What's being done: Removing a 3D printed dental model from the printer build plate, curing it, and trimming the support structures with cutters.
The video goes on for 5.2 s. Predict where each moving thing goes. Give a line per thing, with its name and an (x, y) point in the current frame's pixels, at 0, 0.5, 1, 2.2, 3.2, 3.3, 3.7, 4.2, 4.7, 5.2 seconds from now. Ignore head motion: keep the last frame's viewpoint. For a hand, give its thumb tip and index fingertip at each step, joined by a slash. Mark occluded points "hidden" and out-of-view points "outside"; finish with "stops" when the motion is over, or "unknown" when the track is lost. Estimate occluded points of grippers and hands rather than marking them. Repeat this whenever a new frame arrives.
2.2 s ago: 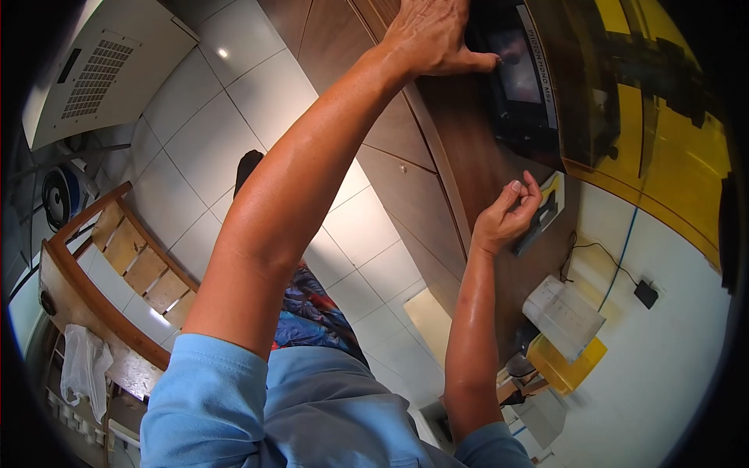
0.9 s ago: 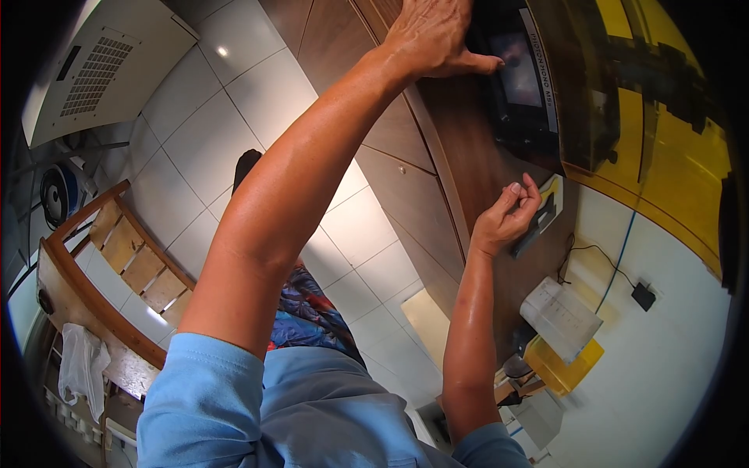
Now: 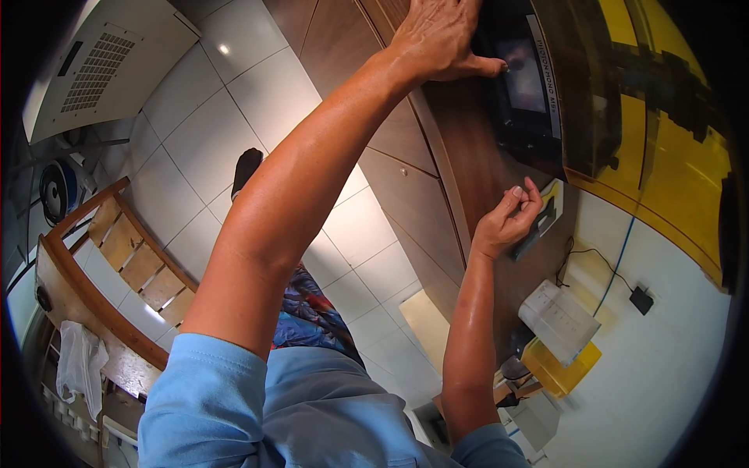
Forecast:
left hand: (497, 65)/outside (494, 63)/outside (498, 64)/outside (509, 45)/outside (511, 116)/(516, 80) (510, 119)/(515, 82) (520, 129)/(514, 74) stops
right hand: (518, 187)/(525, 180) (518, 187)/(525, 180) (519, 187)/(525, 181) (520, 190)/(527, 183) (530, 201)/(537, 193) unknown

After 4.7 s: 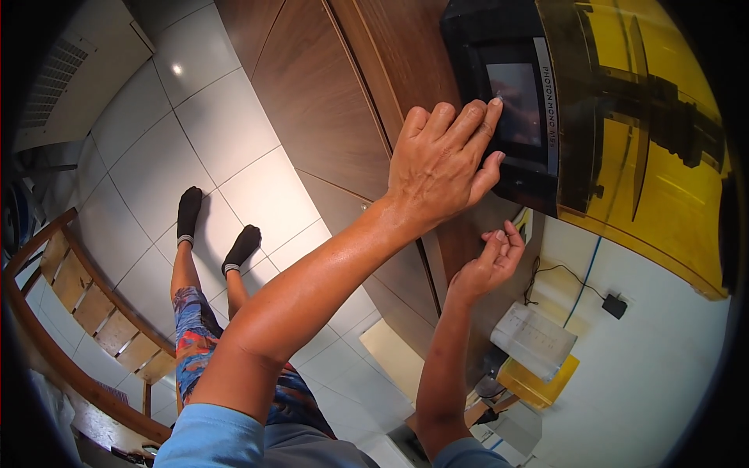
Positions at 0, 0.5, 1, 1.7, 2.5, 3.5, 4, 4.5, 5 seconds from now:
left hand: (494, 157)/(494, 102) (495, 159)/(497, 103) (500, 156)/(492, 95) (499, 162)/(497, 107) (505, 159)/(497, 99) (499, 165)/(495, 120) (455, 90)/(458, 10) (422, 57)/outside (429, 40)/outside

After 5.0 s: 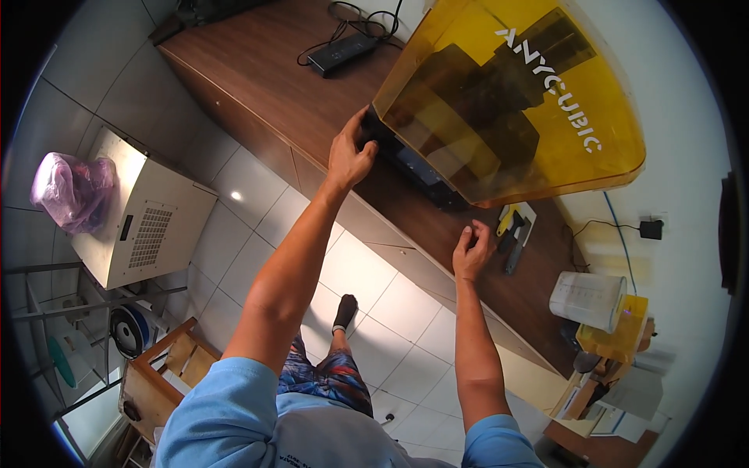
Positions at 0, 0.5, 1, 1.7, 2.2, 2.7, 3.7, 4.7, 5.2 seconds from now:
left hand: (371, 144)/(364, 106) (414, 143)/(379, 78) (395, 118)/(383, 84) (413, 132)/(384, 86) (379, 110)/(381, 85) (371, 106)/(377, 87) (311, 296)/(308, 300) (417, 314)/(413, 307) (429, 322)/(423, 317)
right hand: (466, 228)/(473, 221) (467, 228)/(473, 222) (468, 228)/(474, 222) (469, 229)/(475, 224) (459, 189)/(487, 189) (439, 197)/(483, 195) (445, 354)/(443, 354) (529, 385)/(529, 384) (542, 382)/(538, 382)

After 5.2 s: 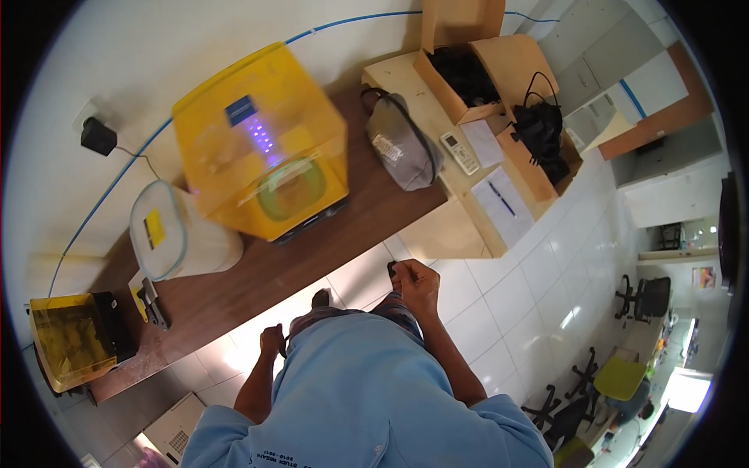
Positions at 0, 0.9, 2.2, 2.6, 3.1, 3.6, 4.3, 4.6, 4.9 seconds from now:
gray zippered pouch: (401, 140) (386, 132) (361, 172) stops
left hand: (283, 331)/(279, 332) (339, 331)/(344, 333) (344, 362)/(357, 358) (375, 399)/(368, 386) (435, 390)/(432, 375) (351, 425)/(363, 394) (486, 400)/(493, 375) (462, 394)/(494, 379) (397, 385)/(378, 380)
right hand: (395, 266)/(395, 268) (372, 178)/(373, 156) (371, 377)/(347, 369) (388, 405)/(386, 400) (373, 393)/(352, 385) (368, 366)/(355, 361) (369, 364)/(361, 353) (382, 349)/(379, 340) (422, 349)/(416, 342)

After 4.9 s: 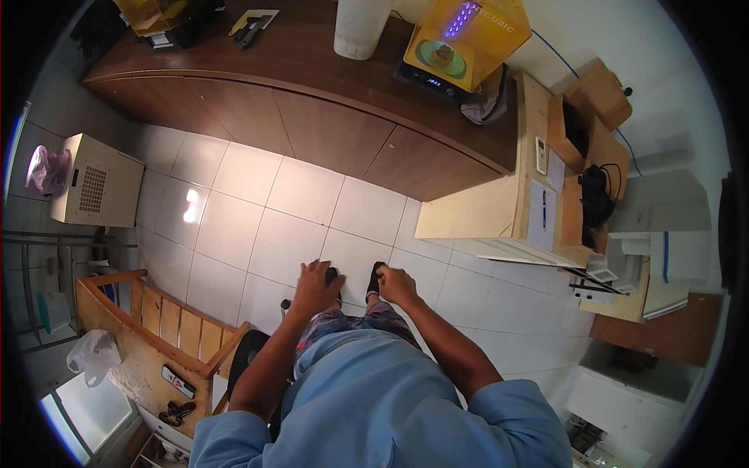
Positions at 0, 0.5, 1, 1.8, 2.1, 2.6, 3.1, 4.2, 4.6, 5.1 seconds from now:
left hand: (342, 277)/(328, 260) (318, 321)/(316, 322) (310, 295)/(310, 304) (370, 98)/(371, 90) (376, 66)/(376, 58) (382, 74)/(388, 63) (405, 83)/(387, 59) (400, 77)/(389, 66) (408, 81)/(391, 65) (399, 81)/(392, 67)
right hand: (379, 283)/(378, 275) (389, 313)/(389, 314) (410, 282)/(413, 286) (465, 125)/(465, 114) (485, 106)/(492, 104) (457, 91)/(468, 94) (469, 97)/(470, 100) stops

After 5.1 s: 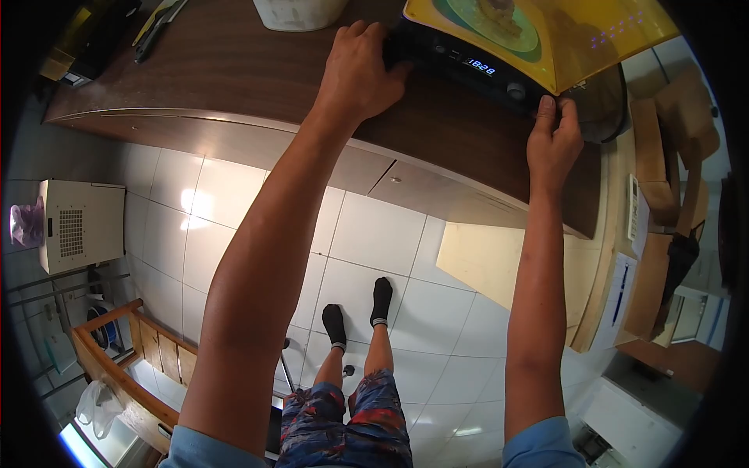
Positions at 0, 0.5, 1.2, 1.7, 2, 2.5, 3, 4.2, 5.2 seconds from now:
left hand: (401, 62)/(385, 37) (403, 63)/(383, 38) (399, 66)/(379, 31) (397, 65)/(380, 30) (384, 59)/(380, 35) (395, 60)/(382, 36) (401, 63)/(380, 32) (399, 58)/(382, 36) (387, 64)/(381, 48)

